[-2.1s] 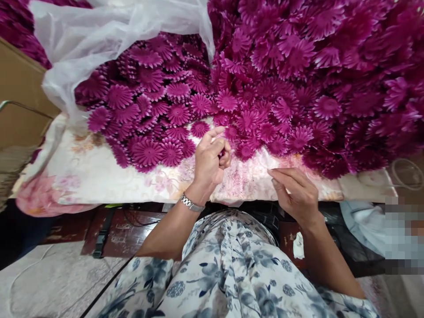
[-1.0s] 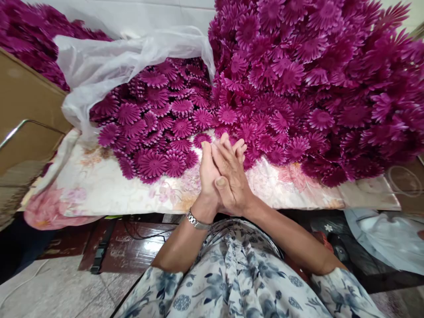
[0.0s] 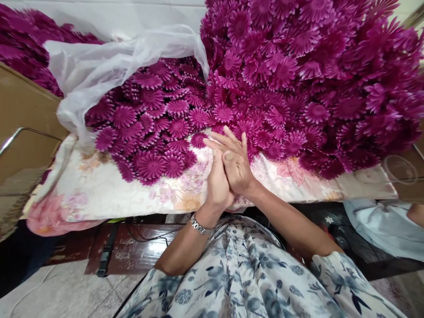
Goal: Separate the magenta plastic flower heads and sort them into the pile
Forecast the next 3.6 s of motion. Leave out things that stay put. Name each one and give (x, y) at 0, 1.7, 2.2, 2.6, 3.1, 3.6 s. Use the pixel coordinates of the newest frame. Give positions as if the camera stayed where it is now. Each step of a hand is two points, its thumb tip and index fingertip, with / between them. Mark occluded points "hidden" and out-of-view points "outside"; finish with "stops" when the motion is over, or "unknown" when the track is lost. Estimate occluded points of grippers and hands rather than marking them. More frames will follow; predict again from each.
stack of magenta plastic flower heads: hidden (247, 172) (244, 170) (243, 170) (236, 167) (226, 169)
left hand: (218, 146)/(234, 142) (248, 168)/(246, 163) (236, 164)/(243, 158) (232, 162)/(244, 155) (226, 161)/(240, 162) (222, 161)/(227, 161)
right hand: (221, 150)/(203, 141) (361, 176)/(367, 172) unknown

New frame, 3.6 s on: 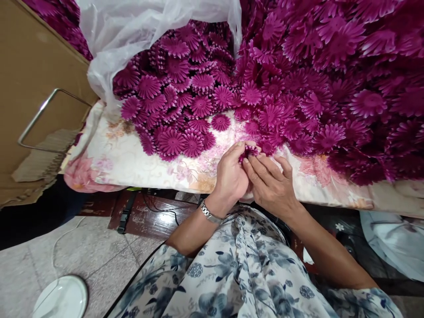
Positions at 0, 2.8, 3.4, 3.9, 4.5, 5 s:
stack of magenta plastic flower heads: (248, 155) hidden hidden hidden (238, 150) (251, 148)
right hand: (252, 179)/(243, 163) (230, 142)/(233, 95) (242, 141)/(237, 97) (246, 151)/(239, 96) (244, 151)/(244, 136) (254, 161)/(249, 154)

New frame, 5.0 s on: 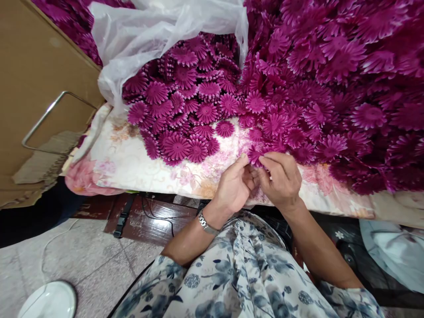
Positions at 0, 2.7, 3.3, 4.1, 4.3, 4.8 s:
stack of magenta plastic flower heads: (256, 156) (250, 167) (250, 167) (253, 170) stops
left hand: (246, 155)/(253, 155) (248, 159)/(254, 151) (251, 162)/(259, 154) (249, 163)/(257, 154) (262, 176)/(263, 158) (253, 171)/(257, 156)
right hand: (258, 168)/(255, 162) (348, 211)/(345, 195) (250, 175)/(251, 168) (250, 173)/(253, 168) (255, 169)/(255, 170) (288, 152)/(297, 137)

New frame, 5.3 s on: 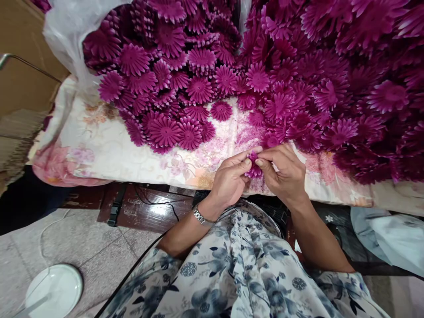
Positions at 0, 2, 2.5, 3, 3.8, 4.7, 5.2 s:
stack of magenta plastic flower heads: (254, 165) hidden hidden hidden (269, 155) (260, 153) (256, 146)
right hand: (258, 158)/(259, 160) (355, 90)/(352, 99) (332, 112)/(327, 109) (324, 168)/(322, 162) (270, 165)/(272, 154) (266, 148)/(263, 149) (264, 140)/(265, 135)

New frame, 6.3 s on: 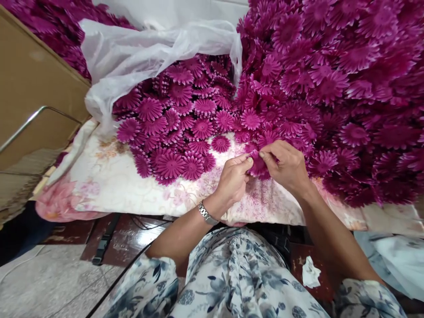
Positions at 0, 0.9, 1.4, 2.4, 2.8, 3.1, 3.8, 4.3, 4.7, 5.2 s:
stack of magenta plastic flower heads: (256, 163) (258, 166) (258, 165) (262, 169) (260, 170) (254, 168) (252, 167) (253, 170) (256, 170) (248, 174)
left hand: (259, 159)/(258, 159) (258, 167)/(262, 154) (258, 166)/(261, 156) (257, 171)/(265, 158) (252, 172)/(261, 161) (249, 167)/(255, 156) (246, 167)/(251, 155) (250, 162)/(253, 160) (257, 158)/(251, 161) (252, 161)/(250, 161)
right hand: (264, 153)/(261, 158) (264, 160)/(261, 162) (265, 162)/(263, 156) (270, 165)/(267, 162) (278, 167)/(273, 167) (277, 166)/(275, 161) (283, 164)/(283, 168) (282, 166)/(285, 176) (278, 173)/(278, 174) (273, 178)/(283, 189)

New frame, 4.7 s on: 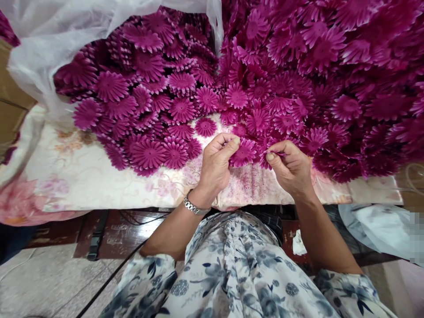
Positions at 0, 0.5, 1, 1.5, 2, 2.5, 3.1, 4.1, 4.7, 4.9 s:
stack of magenta plastic flower heads: (243, 152) (235, 157) (240, 159) (244, 162) (242, 161) (242, 154) (247, 123) (255, 169) (250, 167) (249, 169)
single magenta plastic flower head: hidden (260, 160) (266, 163) (261, 160) (263, 160) (311, 139) hidden hidden hidden hidden
left hand: (244, 139)/(238, 143) (239, 143)/(237, 142) (263, 157)/(257, 154) (261, 157)/(258, 165) (258, 152)/(254, 161) (249, 144)/(242, 154) (264, 101)/(264, 98) (265, 173)/(263, 156) (251, 167)/(249, 151) (253, 169)/(252, 154)
right hand: (268, 153)/(268, 155) (262, 159)/(272, 170) (252, 165)/(274, 174) (254, 170)/(263, 168) (274, 159)/(272, 162) (314, 142)/(314, 148) (315, 130)/(310, 119) (258, 171)/(258, 173) (251, 164)/(253, 162) (249, 165)/(252, 169)

